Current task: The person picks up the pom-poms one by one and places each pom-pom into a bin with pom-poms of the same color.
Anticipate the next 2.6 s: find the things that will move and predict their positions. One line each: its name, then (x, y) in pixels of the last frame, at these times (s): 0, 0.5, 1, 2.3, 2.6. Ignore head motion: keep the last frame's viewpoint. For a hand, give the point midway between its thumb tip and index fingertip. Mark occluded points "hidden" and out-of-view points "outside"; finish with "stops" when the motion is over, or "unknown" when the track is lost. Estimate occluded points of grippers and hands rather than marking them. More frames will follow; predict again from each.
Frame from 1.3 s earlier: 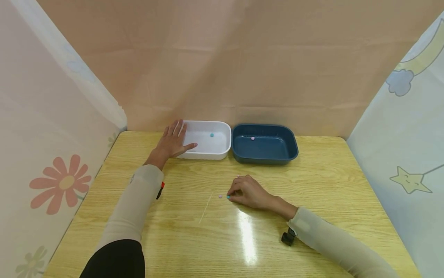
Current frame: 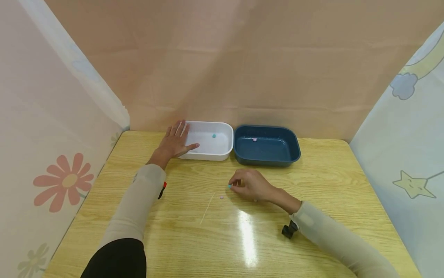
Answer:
light blue pom-pom: (229, 187) (230, 176) (230, 162) (227, 139) (227, 137)
right hand: (233, 189) (233, 178) (233, 164) (230, 139) (230, 137)

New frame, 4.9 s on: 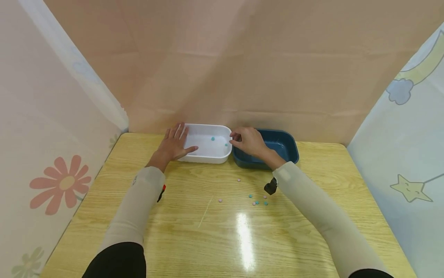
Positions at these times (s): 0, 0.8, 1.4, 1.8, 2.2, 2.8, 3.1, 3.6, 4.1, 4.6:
right hand: (234, 139) (237, 150) (239, 163) (242, 171) (245, 181) (250, 190) (253, 194) (255, 197) stops

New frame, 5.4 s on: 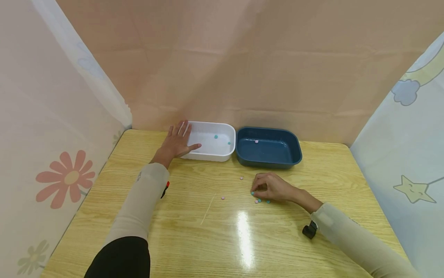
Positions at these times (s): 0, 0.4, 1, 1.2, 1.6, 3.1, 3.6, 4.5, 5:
light blue pom-pom: (253, 193) (251, 190) (248, 182) (248, 179) (245, 170) (233, 139) (232, 137) (228, 137) (222, 142)
right hand: (256, 197) (255, 193) (252, 185) (252, 181) (248, 172) (236, 140) (234, 136) (231, 137) (230, 137)

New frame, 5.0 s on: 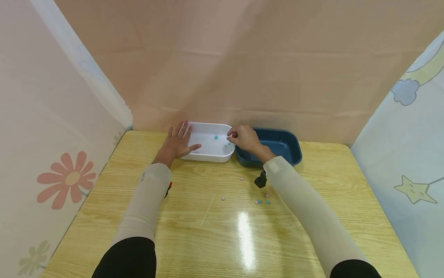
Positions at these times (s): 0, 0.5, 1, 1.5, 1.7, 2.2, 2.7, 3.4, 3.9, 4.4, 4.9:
right hand: (230, 137) (234, 137) (237, 138) (239, 141) (239, 144) (242, 150) (247, 158) (253, 174) (259, 184) (262, 195) (263, 201)

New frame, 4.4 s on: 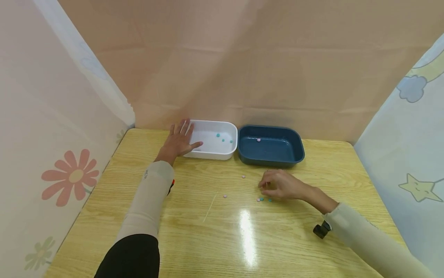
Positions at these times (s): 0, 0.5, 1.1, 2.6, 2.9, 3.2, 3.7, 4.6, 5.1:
light blue pom-pom: (262, 198) (262, 198) (262, 199) (260, 189) (257, 184) (254, 178) (249, 165) (241, 149) (237, 143)
right hand: (265, 193) (265, 199) (265, 203) (263, 192) (261, 186) (258, 180) (253, 168) (245, 151) (240, 144)

